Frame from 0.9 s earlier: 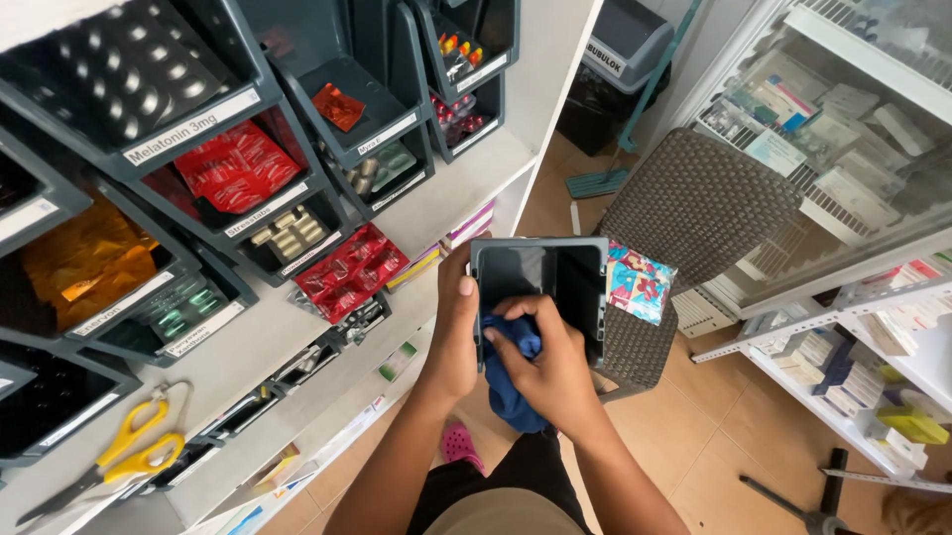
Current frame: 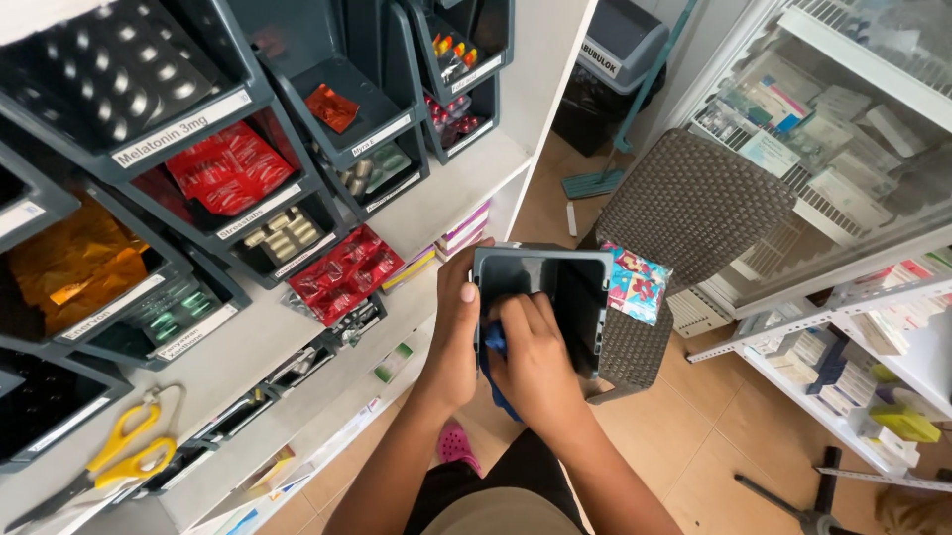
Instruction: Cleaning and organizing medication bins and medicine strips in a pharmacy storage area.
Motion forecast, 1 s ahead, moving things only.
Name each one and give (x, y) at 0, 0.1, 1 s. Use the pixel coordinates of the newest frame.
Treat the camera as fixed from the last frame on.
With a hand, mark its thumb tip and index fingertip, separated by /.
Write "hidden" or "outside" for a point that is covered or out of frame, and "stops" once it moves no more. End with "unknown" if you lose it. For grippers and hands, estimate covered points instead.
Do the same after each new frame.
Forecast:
blue cleaning cloth: (498, 357) (492, 343) (508, 338)
left hand: (475, 281)/(492, 241) (474, 282)/(488, 240) (475, 309)/(488, 256)
right hand: (490, 335)/(494, 326) (487, 341)/(491, 320) (493, 291)/(495, 276)

